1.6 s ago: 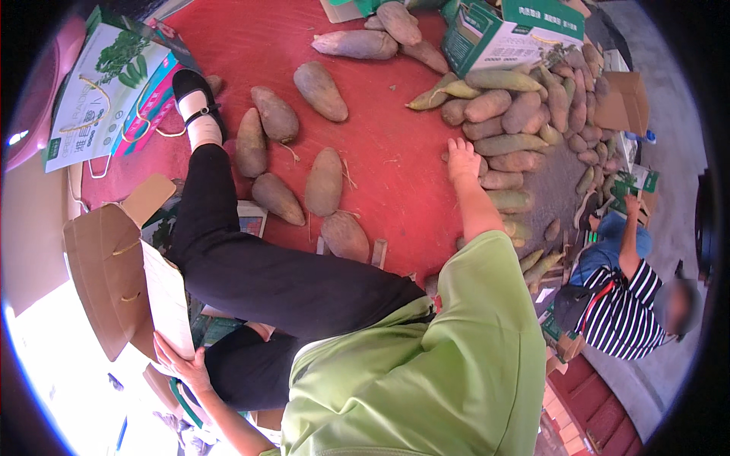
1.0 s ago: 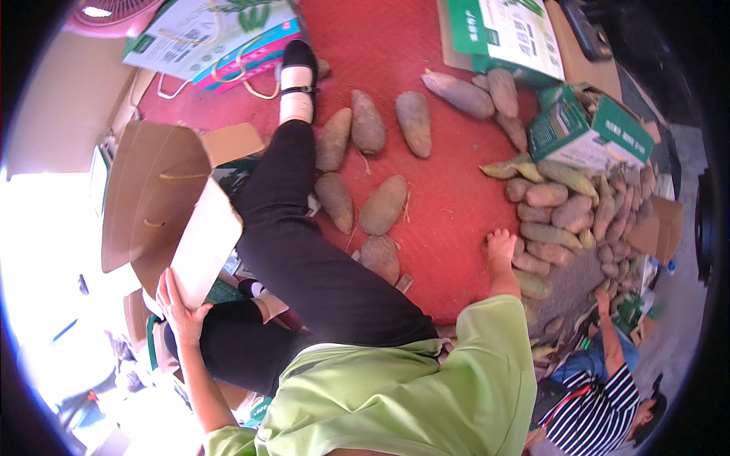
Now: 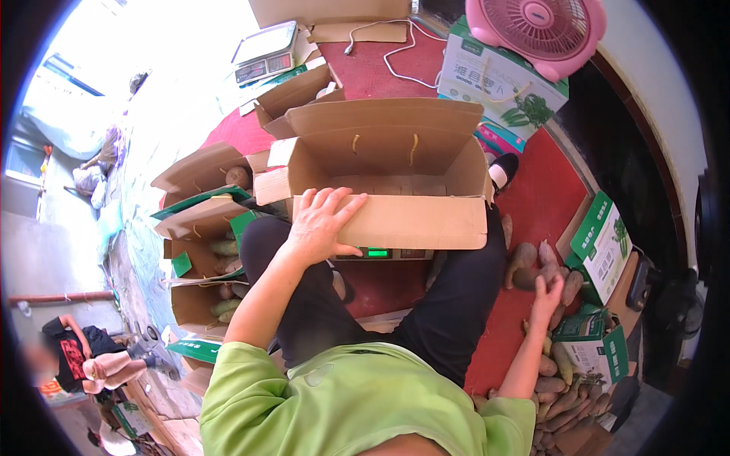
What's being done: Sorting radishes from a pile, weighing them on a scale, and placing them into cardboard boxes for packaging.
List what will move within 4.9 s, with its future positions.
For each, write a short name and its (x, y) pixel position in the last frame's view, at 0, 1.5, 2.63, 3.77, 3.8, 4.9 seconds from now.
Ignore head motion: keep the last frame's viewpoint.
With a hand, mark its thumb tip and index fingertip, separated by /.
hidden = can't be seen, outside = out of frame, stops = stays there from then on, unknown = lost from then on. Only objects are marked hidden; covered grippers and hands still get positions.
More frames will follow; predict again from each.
dark brown radish: (529, 278) hidden hidden hidden hidden (419, 184)
short green radish: (547, 344) (547, 344) (547, 344) (547, 342) (547, 343) (543, 308)
left hand: (357, 253)/(363, 194) (353, 244)/(362, 189) (349, 242)/(346, 183) (345, 243)/(342, 183) (346, 243)/(343, 183) (353, 247)/(362, 192)
right hand: (541, 279)/(551, 271) (482, 331)/(486, 329) (518, 321)/(529, 326) (534, 344)/(532, 345) (535, 345)/(532, 347) (564, 326)/(563, 322)

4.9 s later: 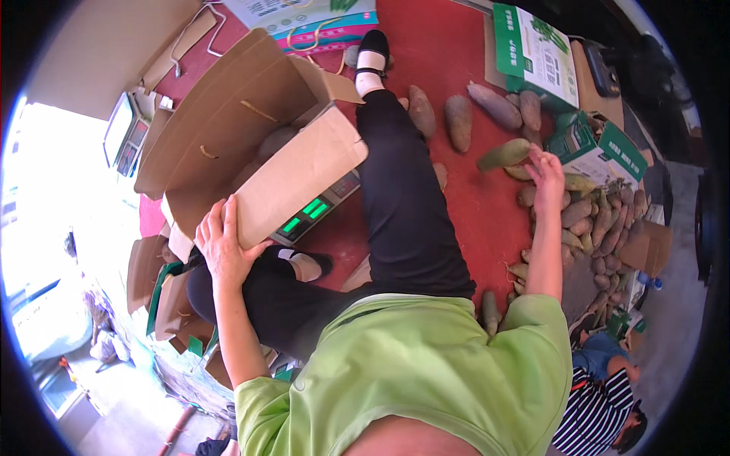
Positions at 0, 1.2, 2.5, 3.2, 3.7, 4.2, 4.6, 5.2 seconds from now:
plump pinkish-brown radish: (561, 199) (561, 199) (554, 204) (525, 218) (487, 120) (221, 132) (250, 139) (250, 139)
right hand: (544, 156)/(540, 153) (422, 83)/(418, 81) (543, 206)/(544, 212) (525, 221)/(518, 221) (519, 144)/(505, 141) (237, 124)/(263, 126) (355, 65)/(346, 60) (510, 183)/(513, 175)

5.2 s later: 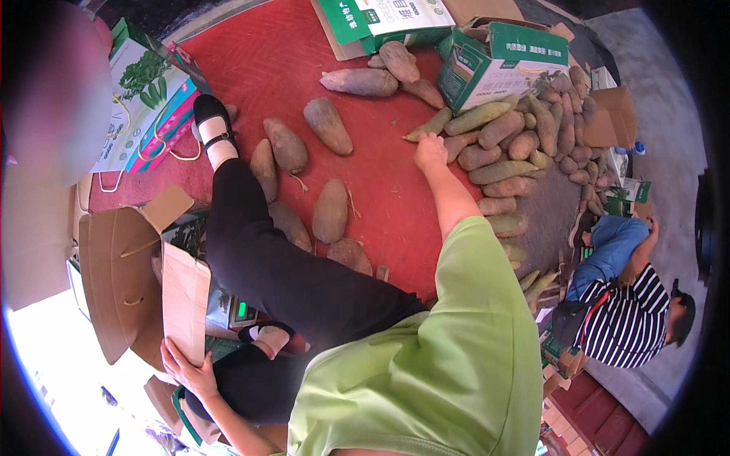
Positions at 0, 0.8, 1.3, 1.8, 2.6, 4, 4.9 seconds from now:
curved tapered green radish: (430, 125) (442, 123) (394, 160) (346, 119) hidden hidden hidden
slender brown radish: (457, 145) (457, 145) (457, 145) (457, 145) (457, 145) (454, 146) (430, 179)
right hand: (421, 150)/(422, 138) (416, 138)/(415, 133) (396, 166)/(390, 153) (348, 111)/(343, 94) (132, 284)/(121, 264) (441, 153)/(447, 161) (418, 198)/(431, 192)

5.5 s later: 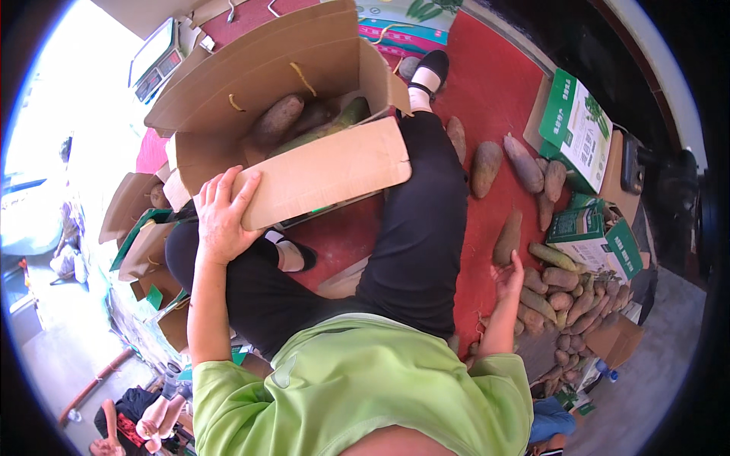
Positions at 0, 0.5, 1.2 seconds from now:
slender brown radish: (508, 238) (418, 74) (358, 90)
left hand: (262, 221)/(258, 173) (262, 220)/(260, 172) (252, 208)/(251, 159)
right hand: (515, 252)/(507, 248) (483, 86)/(467, 55) (461, 111)/(464, 99)

